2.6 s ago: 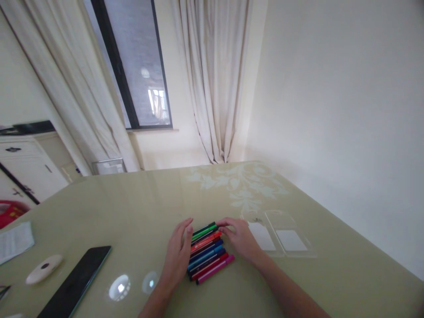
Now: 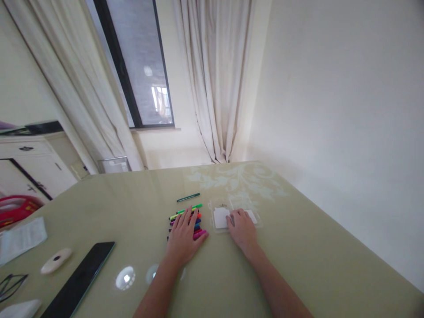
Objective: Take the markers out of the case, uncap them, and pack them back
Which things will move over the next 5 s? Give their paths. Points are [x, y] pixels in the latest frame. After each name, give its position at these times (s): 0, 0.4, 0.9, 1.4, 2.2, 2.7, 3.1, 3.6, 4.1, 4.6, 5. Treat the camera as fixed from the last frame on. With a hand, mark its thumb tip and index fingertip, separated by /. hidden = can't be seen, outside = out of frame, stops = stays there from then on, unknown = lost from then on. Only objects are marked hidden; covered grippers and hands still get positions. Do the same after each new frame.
pink marker: [198, 234] [200, 234] [199, 235] [208, 227] [227, 217] [224, 222] [220, 225] [218, 227] stops
red marker: [184, 237] [184, 237] [184, 237] [184, 237] [184, 237] [184, 237] [184, 237] [184, 237] [184, 237] [194, 231] [197, 228]
orange marker: [198, 216] [188, 219] stops
clear plastic marker case: [234, 216] [234, 215] [234, 219] [234, 219] [234, 219] [239, 227] stops
left hand: [205, 231]/[197, 210] [206, 233]/[203, 219] [206, 233]/[202, 234] [209, 227]/[211, 224] [220, 239]/[222, 231] [221, 251]/[222, 234] [221, 252]/[224, 230] [221, 252]/[225, 231] [221, 250]/[222, 237] [201, 230]/[201, 230] [201, 228]/[201, 231]
right hand: [229, 217]/[229, 217] [230, 217]/[230, 217] [232, 216]/[232, 219] [217, 219]/[214, 223] [232, 207]/[229, 207] [226, 211]/[226, 207] [222, 216]/[221, 210] [220, 220]/[219, 211] [219, 226]/[215, 225] [220, 223]/[216, 224] [217, 222]/[215, 222]

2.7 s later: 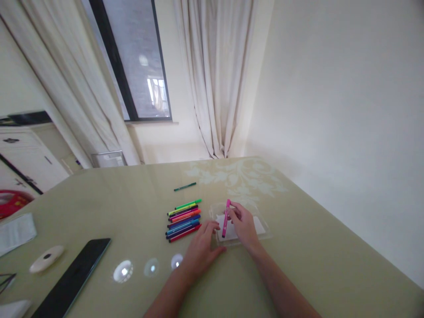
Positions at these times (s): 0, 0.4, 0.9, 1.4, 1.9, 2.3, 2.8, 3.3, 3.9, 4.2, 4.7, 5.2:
pink marker: [226, 218] [222, 221] [219, 224] [216, 223] [220, 225] stops
red marker: [185, 233] [185, 233] [185, 233] [185, 233] [194, 228] [197, 224] [220, 216] [225, 215] [224, 225] stops
left hand: [222, 246]/[222, 230] [221, 248]/[224, 226] [221, 248]/[225, 227] [221, 246]/[222, 232] [200, 226]/[201, 226] [201, 224]/[200, 227] [213, 227]/[213, 226] [216, 229]/[218, 226] [220, 246]/[226, 229] [220, 246]/[226, 231] [220, 246]/[225, 231] [211, 231]/[213, 225]
right hand: [227, 207]/[226, 203] [222, 212]/[221, 206] [220, 216]/[219, 207] [219, 222]/[215, 221] [220, 219]/[216, 220] [217, 218]/[215, 217] [224, 208]/[222, 212] [225, 208]/[223, 208] [222, 218]/[220, 213] [221, 219]/[218, 219] stops

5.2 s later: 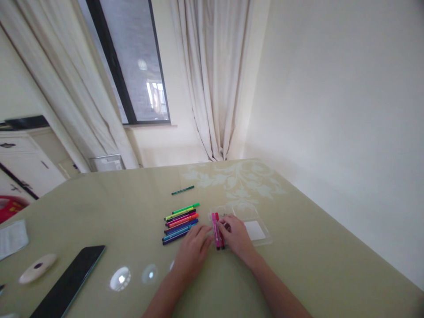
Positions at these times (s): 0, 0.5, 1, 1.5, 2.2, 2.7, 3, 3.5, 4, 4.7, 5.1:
dark navy marker: [176, 238] [198, 228] [217, 225] [223, 223] [224, 227] [224, 230] [228, 236] stops
light blue marker: [178, 233] [178, 233] [178, 233] [178, 233] [178, 233] [178, 233] [188, 230] [207, 229] [219, 229] [228, 228] [229, 229]
left hand: [209, 236]/[211, 230] [200, 228]/[201, 232] [212, 233]/[213, 230] [214, 238]/[219, 231] [224, 255]/[230, 245] [222, 246]/[227, 243] [189, 228]/[190, 226] [204, 230]/[205, 228] [215, 241]/[218, 230] [226, 256]/[235, 246] [226, 252]/[233, 244]
right hand: [219, 223]/[217, 227] [217, 220]/[214, 220] [226, 209]/[225, 213] [224, 212]/[224, 208] [224, 220]/[221, 214] [224, 224]/[223, 228] [224, 219]/[222, 223] [211, 228]/[211, 228] [223, 214]/[223, 217] [228, 220]/[225, 221] [227, 221]/[225, 225]

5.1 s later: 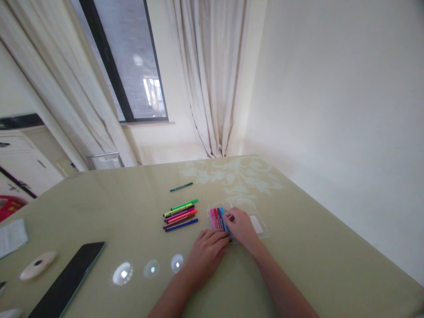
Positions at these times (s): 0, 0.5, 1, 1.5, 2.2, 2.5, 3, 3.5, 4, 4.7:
blue marker: [182, 225] [189, 225] [204, 229] [211, 221] [216, 214] [226, 212] [225, 221] [225, 223] stops
brown marker: [179, 222] [179, 222] [179, 222] [179, 222] [179, 222] [179, 222] [179, 222] [179, 222] [185, 218] [212, 223]
left hand: [225, 246]/[231, 238] [191, 224]/[193, 222] [210, 228]/[208, 225] [209, 228]/[209, 224] [212, 229]/[215, 223] [221, 242]/[225, 229] [224, 247]/[232, 234] [223, 245]/[233, 237] [181, 222]/[182, 217] [212, 228]/[215, 221]
right hand: [225, 216]/[224, 220] [228, 206]/[226, 209] [213, 218]/[210, 221] [222, 207]/[223, 210] [216, 214]/[214, 212] [226, 205]/[224, 203] [227, 216]/[225, 214] [228, 217]/[227, 220] [230, 210]/[229, 213] [220, 210]/[219, 214]

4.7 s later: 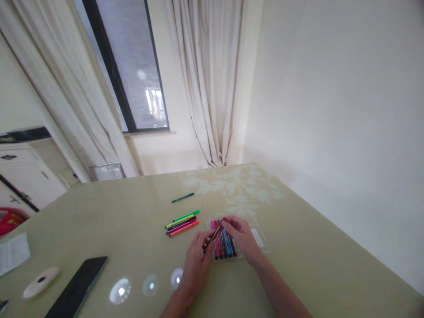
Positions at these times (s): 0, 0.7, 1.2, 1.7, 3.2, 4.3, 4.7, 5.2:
brown marker: [213, 236] [229, 226] [231, 235] [229, 233] [227, 241] stops
orange marker: [184, 229] [184, 229] [184, 229] [184, 229] [189, 232] [232, 238] [231, 239] [233, 243]
left hand: [213, 240]/[216, 233] [222, 253]/[226, 240] [224, 260]/[233, 246] [220, 261]/[235, 249] [184, 233]/[184, 234] [227, 264]/[229, 244] [234, 270]/[238, 253] [181, 232]/[183, 223]
right hand: [221, 222]/[220, 226] [234, 217]/[230, 209] [230, 225]/[227, 219] [229, 226]/[227, 220] [230, 227]/[226, 228] [229, 224]/[228, 222] [230, 229]/[230, 232] [231, 229]/[232, 235]

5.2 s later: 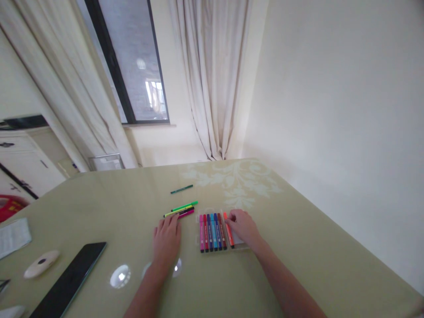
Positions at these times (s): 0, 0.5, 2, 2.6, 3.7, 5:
magenta marker: [185, 215] [210, 219] [232, 229] stops
black marker: [182, 212] [182, 212] [182, 212] [184, 220] [217, 227] [232, 230]
left hand: [179, 222]/[181, 213] [202, 227]/[203, 223] [225, 250]/[229, 236] [178, 223]/[178, 220] [213, 235]/[217, 226] [223, 251]/[234, 241]
right hand: [228, 220]/[230, 225] [219, 219]/[219, 227] [229, 222]/[230, 225] [229, 219]/[229, 223] [223, 214]/[219, 213] [232, 221]/[227, 218]

